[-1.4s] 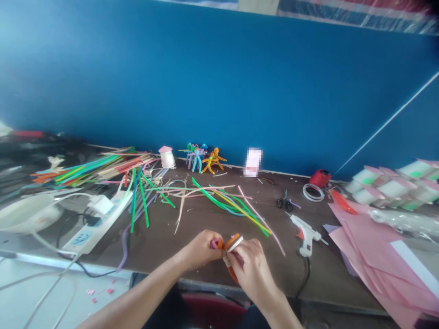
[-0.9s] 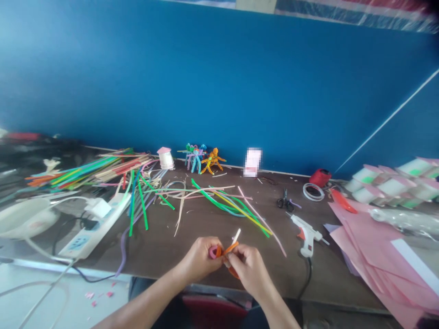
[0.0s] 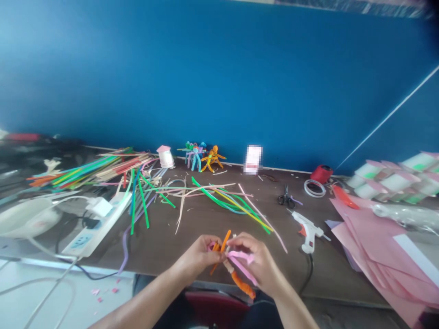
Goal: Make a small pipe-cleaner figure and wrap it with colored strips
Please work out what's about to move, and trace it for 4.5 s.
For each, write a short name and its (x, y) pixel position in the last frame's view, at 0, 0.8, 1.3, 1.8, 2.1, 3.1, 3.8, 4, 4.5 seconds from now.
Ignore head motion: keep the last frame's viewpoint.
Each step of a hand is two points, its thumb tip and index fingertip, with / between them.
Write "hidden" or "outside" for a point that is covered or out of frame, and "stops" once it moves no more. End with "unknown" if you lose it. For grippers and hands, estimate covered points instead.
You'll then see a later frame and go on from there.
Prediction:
orange and pink pipe-cleaner figure: (226, 257) (223, 247) (223, 258) (222, 250) (223, 248) (222, 247) stops
left hand: (228, 256)/(223, 256) (219, 245)/(216, 250) (219, 262)/(219, 263) (221, 248)/(216, 252) (223, 245)/(221, 251) (221, 241)/(216, 247) (223, 244)/(217, 251) (220, 244)/(217, 251) (222, 245)/(221, 250)
right hand: (229, 255)/(228, 245) (233, 260)/(224, 260) (235, 250)/(231, 259) (224, 251)/(221, 263) (225, 255)/(220, 262) (228, 257)/(225, 247) (228, 256)/(222, 245) (227, 256)/(221, 248) (228, 255)/(222, 257)

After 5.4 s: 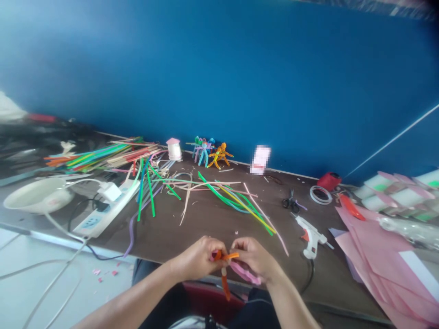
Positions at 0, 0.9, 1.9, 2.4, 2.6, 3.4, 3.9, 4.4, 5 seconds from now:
orange and pink pipe-cleaner figure: (226, 261) (227, 244) (226, 258) (223, 251) (221, 251) (224, 252) (224, 244) stops
left hand: (229, 263)/(227, 265) (228, 240)/(229, 244) (229, 261)/(225, 265) (227, 250)/(222, 258) (228, 248)/(222, 255) (230, 250)/(224, 255) (229, 239)/(225, 245) stops
right hand: (227, 252)/(234, 257) (229, 252)/(223, 254) (233, 247)/(233, 256) (242, 249)/(236, 244) (234, 251)/(227, 248) (234, 250)/(231, 259) (242, 245)/(242, 238) (236, 237)/(235, 245) (239, 240)/(235, 239)

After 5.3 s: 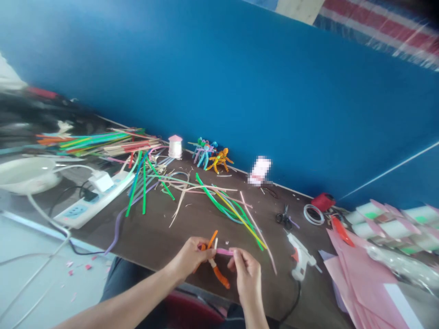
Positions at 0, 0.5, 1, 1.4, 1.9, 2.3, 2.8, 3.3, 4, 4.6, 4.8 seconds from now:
orange and pink pipe-cleaner figure: (213, 253) (213, 257) (212, 257) (213, 260) (212, 257) (212, 258) (213, 261) (214, 262) (213, 259) (213, 262) (213, 263)
left hand: (220, 249)/(214, 256) (221, 254)/(215, 260) (217, 257)/(212, 260) (218, 260)/(210, 263) (217, 258)/(213, 262) (215, 255)/(214, 262) (218, 260)/(215, 265) (214, 264)/(210, 270) (217, 261)/(217, 266) (217, 262)/(212, 268) (218, 263)/(213, 270)
right hand: (237, 249)/(228, 254) (221, 256)/(214, 249) (222, 256)/(214, 253) (222, 258)/(220, 268) (224, 259)/(221, 265) (222, 259)/(218, 257) (217, 264)/(220, 265) (219, 257)/(221, 269) (222, 261)/(217, 260) (222, 263)/(220, 265) (222, 264)/(220, 265)

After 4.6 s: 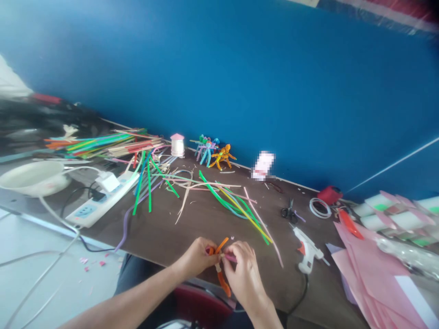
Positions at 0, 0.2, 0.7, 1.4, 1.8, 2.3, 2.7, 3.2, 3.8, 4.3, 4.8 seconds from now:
orange and pink pipe-cleaner figure: (219, 257) (219, 257) (220, 257) (215, 253) (213, 255) (214, 251) (215, 248) (217, 240) (197, 228) (196, 227) (214, 236)
long cream pipe cleaner: (218, 189) (218, 189) (218, 189) (218, 189) (218, 189) (218, 189) (218, 189) (218, 189) (218, 189) (220, 187) (273, 222)
left hand: (223, 257)/(218, 263) (224, 257)/(220, 264) (222, 256)/(216, 263) (218, 247)/(217, 249) (218, 252)/(217, 253) (215, 249)/(212, 254) (219, 245)/(215, 250) (223, 237)/(217, 239) (199, 225)/(198, 224) (200, 227)/(199, 225) (219, 233)/(216, 237)
right hand: (228, 258)/(226, 259) (228, 259)/(226, 259) (228, 257)/(226, 259) (232, 252)/(222, 244) (224, 250)/(221, 253) (222, 249)/(220, 253) (221, 248)/(223, 251) (220, 238)/(222, 239) (219, 213)/(218, 208) (230, 181)/(232, 178) (250, 219)/(247, 225)

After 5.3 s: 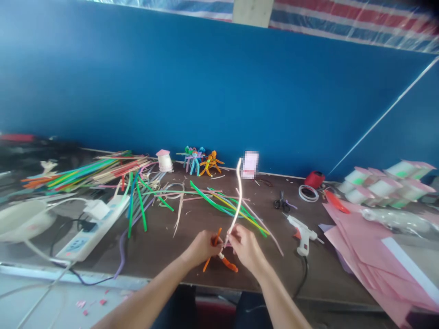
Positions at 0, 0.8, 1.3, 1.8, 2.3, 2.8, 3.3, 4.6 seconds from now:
orange and pink pipe-cleaner figure: (221, 252) (220, 252) (221, 247) (232, 228) (232, 228) (232, 230) (234, 228) (231, 233)
long cream pipe cleaner: (239, 201) (240, 205) (211, 198) (225, 186) (216, 199) (210, 232) (226, 209) (237, 183)
white hot glue gun: (303, 233) (303, 233) (305, 231) (301, 227) (258, 219) (258, 220) (294, 218) (295, 223)
left hand: (221, 246)/(222, 249) (223, 245)/(220, 252) (222, 244)/(220, 250) (233, 224)/(232, 229) (230, 226)/(231, 228) (234, 226)/(234, 230) (233, 226)/(232, 231) (231, 228)/(230, 231)
right hand: (230, 234)/(228, 236) (229, 235)/(227, 232) (298, 237)/(301, 237) (299, 235)/(299, 234) (267, 234)/(267, 226) (269, 234)/(266, 227) (295, 228)/(300, 226) (236, 219)/(234, 223)

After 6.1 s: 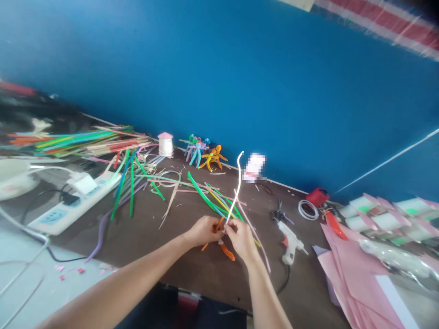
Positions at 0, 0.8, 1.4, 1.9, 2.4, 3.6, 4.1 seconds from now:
orange and pink pipe-cleaner figure: (221, 237) (219, 236) (218, 238) (219, 239) (217, 242) (217, 254) (223, 246)
long cream pipe cleaner: (239, 189) (235, 190) (240, 191) (238, 189) (229, 191) (272, 213) (245, 218)
left hand: (223, 232)/(219, 234) (222, 233)/(220, 235) (221, 236)/(220, 236) (223, 236)/(218, 239) (218, 242)/(216, 244) (212, 240)/(214, 244) (210, 232)/(220, 237)
right hand: (228, 224)/(225, 230) (226, 226)/(224, 230) (225, 229)/(223, 233) (226, 230)/(224, 234) (223, 233)/(221, 239) (218, 241)/(220, 257) (221, 232)/(227, 242)

